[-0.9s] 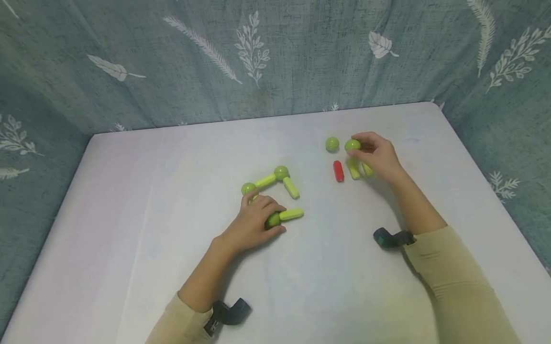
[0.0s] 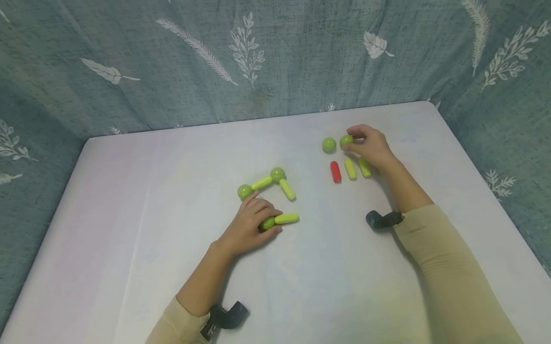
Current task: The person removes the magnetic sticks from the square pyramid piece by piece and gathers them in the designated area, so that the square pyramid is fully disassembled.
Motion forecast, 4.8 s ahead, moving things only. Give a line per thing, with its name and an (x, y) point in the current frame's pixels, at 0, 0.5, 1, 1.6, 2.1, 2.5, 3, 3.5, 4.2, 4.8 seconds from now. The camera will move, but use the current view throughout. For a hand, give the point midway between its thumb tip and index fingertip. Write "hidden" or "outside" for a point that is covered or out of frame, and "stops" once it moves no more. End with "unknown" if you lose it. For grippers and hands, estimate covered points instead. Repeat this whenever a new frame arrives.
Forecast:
green magnetic ball: (268, 223) (268, 222) (271, 217) (273, 217) (272, 216) (271, 217) (288, 221) (301, 233) (314, 242) (311, 255)
green magnetic ball: (244, 192) (244, 192) (247, 189) (249, 188) (248, 189) (247, 188) (255, 201) (263, 218) (271, 244) (267, 258)
green magnetic ball: (277, 175) (277, 175) (280, 172) (282, 172) (278, 170) (279, 171) (279, 174) (283, 186) (278, 204) (273, 215)
lime green magnetic stick: (287, 219) (287, 218) (289, 214) (293, 219) (335, 207) (345, 200) stops
lime green magnetic stick: (288, 189) (288, 189) (288, 185) (291, 185) (289, 184) (289, 185) (293, 185) (300, 195) (296, 207) (290, 216)
lime green magnetic stick: hidden (252, 198) (254, 196) (256, 196) (255, 197) (259, 202) (270, 210) (282, 225) (293, 243) (289, 256)
lime green magnetic stick: (262, 183) (262, 183) (264, 180) (266, 181) (264, 180) (263, 181) (268, 187) (275, 201) (275, 223) (270, 236)
left hand: (274, 221) (267, 220) (268, 220) (269, 219) (266, 214) (247, 191) (252, 198) (262, 216) (266, 212) (272, 214)
right hand: (338, 139) (328, 158) (282, 216) (284, 220) (324, 207) (334, 199) (335, 197) (337, 188) (284, 208) (279, 218)

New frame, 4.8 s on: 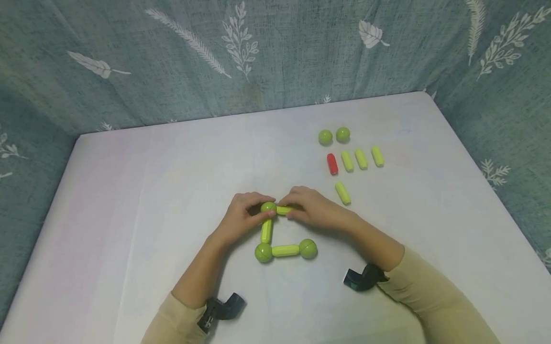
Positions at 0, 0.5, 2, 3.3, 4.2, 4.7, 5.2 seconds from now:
lime green magnetic stick: (286, 210) (296, 206) (361, 183) hidden (353, 186) stops
right hand: (275, 212) (286, 206) (352, 177) (343, 178) (345, 186) (347, 185) (346, 179)

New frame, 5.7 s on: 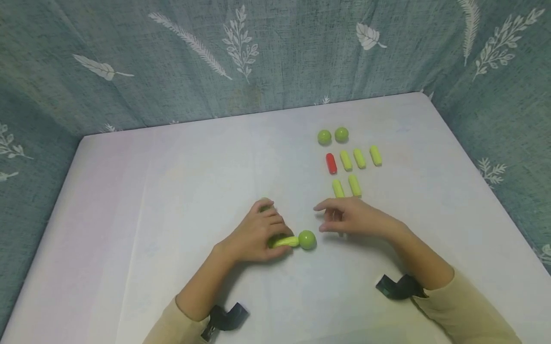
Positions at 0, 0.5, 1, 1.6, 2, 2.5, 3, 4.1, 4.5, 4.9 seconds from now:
green magnetic ball: (307, 240) (308, 230) (310, 228) (324, 214) (362, 146) (365, 127) (357, 130) (354, 135) stops
green magnetic ball: (264, 208) (259, 202) (260, 202) (255, 202) (254, 196) (250, 188) (250, 187) (252, 186) (257, 187) (257, 186)
lime green magnetic stick: (287, 242) (289, 234) (289, 233) (287, 232) (289, 224) (284, 214) (283, 215) (282, 217) (289, 217) (287, 221)
left hand: (284, 240) (286, 235) (287, 235) (285, 232) (285, 223) (278, 216) (278, 217) (261, 224) (266, 227) (266, 226)
right hand: (310, 221) (298, 233) (299, 232) (314, 217) (351, 148) (355, 127) (348, 130) (328, 174) (284, 214) (275, 225)

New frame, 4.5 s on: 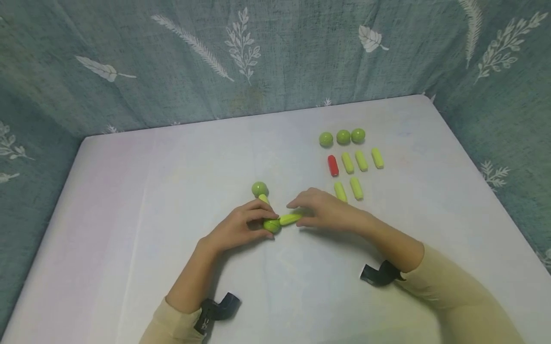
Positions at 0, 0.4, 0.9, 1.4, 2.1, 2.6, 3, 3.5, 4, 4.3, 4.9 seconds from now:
green magnetic ball: (272, 226) (271, 224) (261, 219) (259, 219) (260, 220) (263, 221) (271, 219) (284, 219) (286, 220) (286, 220) (302, 195)
green magnetic ball: (259, 189) (259, 188) (243, 186) (241, 188) (242, 188) (246, 189) (249, 190) (248, 212) (249, 218) (248, 218) (245, 215)
lime green magnetic stick: (291, 219) (288, 223) (298, 214) (335, 198) (371, 191) stops
lime green magnetic stick: (263, 200) (263, 200) (248, 195) (247, 195) (248, 196) (253, 198) (259, 204) (266, 213) (268, 218) (268, 218) (264, 214)
left hand: (268, 229) (268, 228) (258, 221) (257, 222) (258, 221) (261, 223) (247, 196) (256, 214) (258, 220) (258, 220) (254, 217)
right hand: (286, 216) (276, 227) (290, 219) (327, 198) (361, 184) (360, 184) (351, 183) (282, 215) (275, 223) (275, 221) (294, 197)

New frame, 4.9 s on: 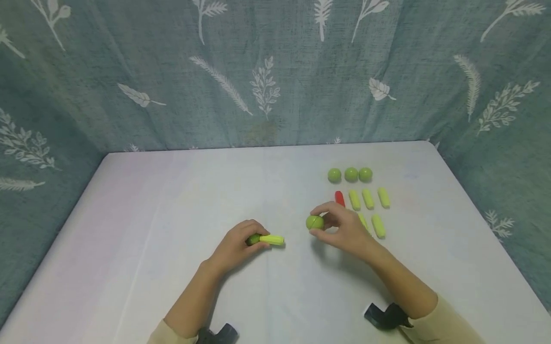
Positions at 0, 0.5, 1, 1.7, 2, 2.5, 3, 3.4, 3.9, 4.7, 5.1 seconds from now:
green magnetic ball: (314, 223) (370, 187) (385, 173) stops
green magnetic ball: (254, 239) (253, 239) (253, 239) (253, 240) (253, 239) (253, 237) (256, 239) (260, 243) (266, 245) (263, 240) (270, 235)
lime green magnetic stick: (272, 240) (273, 240) (272, 241) (272, 240) (271, 239) (273, 233) (275, 237) (275, 241) (283, 244) (290, 245) (320, 224)
right hand: (304, 225) (359, 186) (376, 170) (374, 169) (376, 168) (373, 172) (307, 215) (274, 238) (273, 247) (279, 247) (310, 227)

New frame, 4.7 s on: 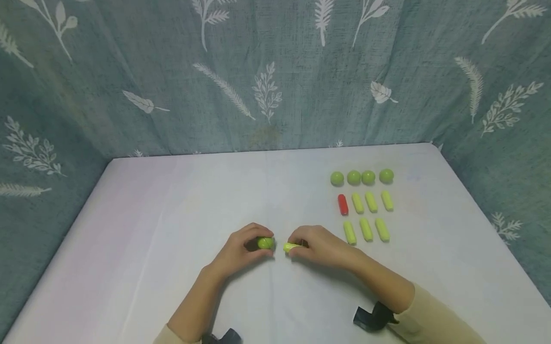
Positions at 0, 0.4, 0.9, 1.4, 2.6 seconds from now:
green magnetic ball: (266, 244) (273, 239) (290, 210) (307, 193) (319, 177)
lime green magnetic stick: (293, 248) (323, 227) (360, 226) (397, 212) (403, 225)
left hand: (267, 248) (271, 240) (287, 211) (304, 193) (313, 174)
right hand: (282, 251) (313, 230) (350, 224) (386, 210) (392, 218)

